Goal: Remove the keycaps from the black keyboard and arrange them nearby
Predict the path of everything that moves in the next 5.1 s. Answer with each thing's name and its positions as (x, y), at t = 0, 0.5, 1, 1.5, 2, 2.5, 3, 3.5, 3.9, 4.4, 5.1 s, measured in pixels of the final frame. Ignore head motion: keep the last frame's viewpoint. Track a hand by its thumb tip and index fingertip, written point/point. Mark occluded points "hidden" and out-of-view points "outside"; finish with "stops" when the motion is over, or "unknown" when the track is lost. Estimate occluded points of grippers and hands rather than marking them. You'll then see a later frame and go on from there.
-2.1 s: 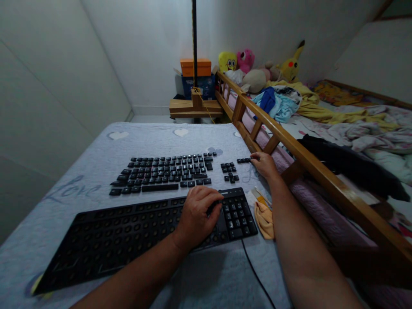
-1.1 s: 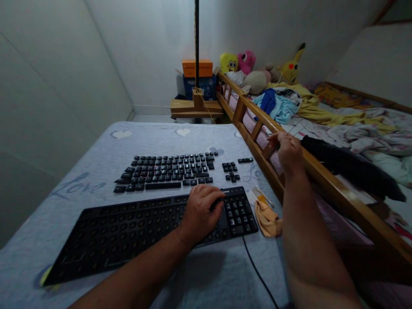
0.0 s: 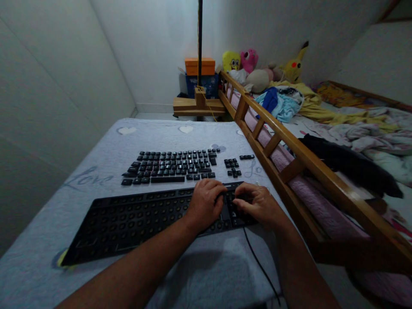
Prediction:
wire keycap puller with black handle: (248, 197) (248, 197) (247, 197) (249, 194) (246, 197) (246, 197) (245, 197) (245, 194) (241, 185) (239, 182) (240, 188)
left hand: (221, 196)/(228, 192) (222, 196)/(228, 192) (221, 196)/(228, 193) (222, 196)/(228, 193) (221, 196)/(228, 193) (222, 196)/(228, 192) (221, 196)/(228, 192) (223, 199)/(229, 194) (226, 202)/(229, 196) stops
right hand: (234, 202)/(235, 200) (237, 201)/(236, 202) (237, 199)/(237, 202) (242, 197)/(241, 200) (238, 200)/(237, 202) (240, 200)/(238, 203) (237, 200)/(235, 201) (234, 198)/(233, 198) (233, 193)/(232, 193) (231, 191)/(231, 191) (231, 197)/(231, 195)

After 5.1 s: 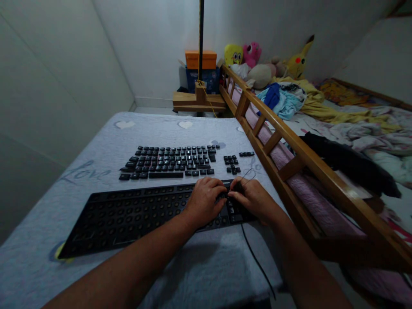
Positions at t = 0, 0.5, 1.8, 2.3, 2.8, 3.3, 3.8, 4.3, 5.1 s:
wire keycap puller with black handle: (239, 185) (236, 177) (240, 188) (254, 168) (250, 160) (249, 160) (249, 159) (267, 162) (249, 193)
black keycap: hidden (228, 190) (228, 188) (242, 167) (243, 159) stops
left hand: (225, 198)/(228, 193) (225, 199)/(229, 192) (225, 191)/(226, 187) (224, 191)/(227, 183) (223, 192)/(228, 187) (224, 193)/(229, 189) stops
right hand: (230, 193)/(230, 191) (229, 187)/(229, 187) (238, 189)/(227, 184) (244, 170)/(241, 167) (245, 161)/(241, 158) (244, 161)/(242, 158) (244, 161)/(242, 157) (272, 152)/(261, 160) (241, 195)/(238, 194)

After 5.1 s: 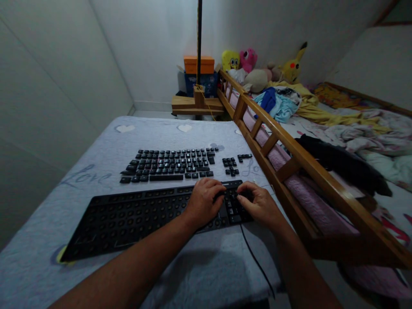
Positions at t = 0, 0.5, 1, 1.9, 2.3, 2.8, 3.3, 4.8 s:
wire keycap puller with black handle: (247, 194) (247, 199) (247, 196) (244, 193) (242, 185) (240, 179) (242, 191) (251, 160)
black keycap: hidden hidden hidden hidden hidden hidden (229, 195) (245, 159)
right hand: (239, 196)/(237, 195) (241, 198)/(237, 201) (241, 195)/(238, 199) (237, 197)/(234, 194) (236, 194)/(233, 193) (234, 191)/(232, 191) (233, 194)/(231, 196) (249, 163)/(246, 159)

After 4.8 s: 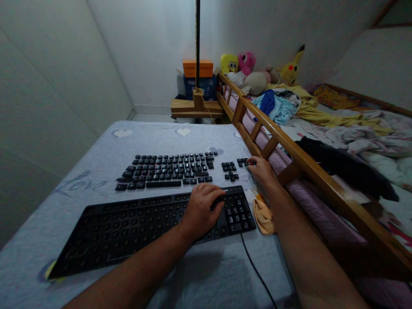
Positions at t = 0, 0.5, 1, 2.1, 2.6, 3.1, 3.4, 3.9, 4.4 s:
wire keycap puller with black handle: (251, 164) (249, 162) (248, 162) (247, 162) (247, 163) (247, 162) (247, 162) (269, 159) (260, 198)
right hand: (250, 167)/(246, 163) (247, 166)/(242, 162) (247, 164)/(242, 162) (246, 166)/(241, 162) (246, 166)/(241, 162) (246, 167)/(242, 163) (246, 167)/(241, 163) (269, 153)/(261, 160) (248, 198)/(246, 202)

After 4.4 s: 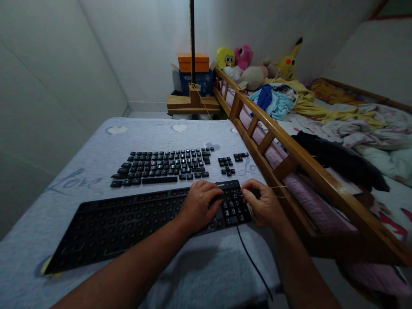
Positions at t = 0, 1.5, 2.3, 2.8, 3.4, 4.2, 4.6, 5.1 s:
wire keycap puller with black handle: (256, 191) (254, 196) (250, 194) (246, 185) (243, 179) (240, 190) (240, 188) (241, 192)
right hand: (243, 191)/(242, 195) (244, 193)/(238, 198) (240, 198)/(238, 197) (238, 192)/(236, 194) (235, 189)/(235, 191) (229, 194)/(228, 197) (231, 190)/(229, 194) (237, 195)/(230, 199)

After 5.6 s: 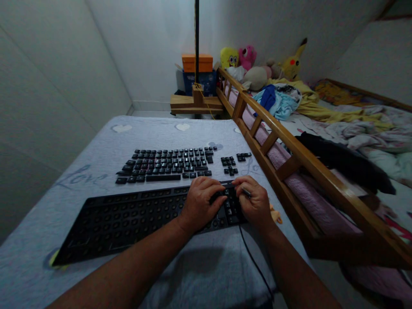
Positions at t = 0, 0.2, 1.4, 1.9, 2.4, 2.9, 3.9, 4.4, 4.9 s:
wire keycap puller with black handle: (245, 191) (239, 193) (236, 194) (236, 193) (257, 158) (253, 159) (253, 159) (260, 156) (262, 180)
black keycap: hidden (229, 192) (226, 192) (225, 192) (249, 157) stops
left hand: (226, 196)/(226, 191) (226, 195)/(226, 190) (225, 195)/(226, 189) (225, 195)/(226, 189) (222, 193)/(226, 189) (222, 194)/(226, 191) (222, 195)/(227, 193) (222, 195)/(227, 193) (217, 194)/(226, 192)
right hand: (241, 194)/(238, 198) (235, 197)/(229, 191) (230, 196)/(225, 190) (230, 197)/(226, 191) (253, 161)/(249, 158) (251, 161)/(247, 157) (251, 160)/(247, 157) (255, 154)/(253, 154) (253, 176)/(247, 182)

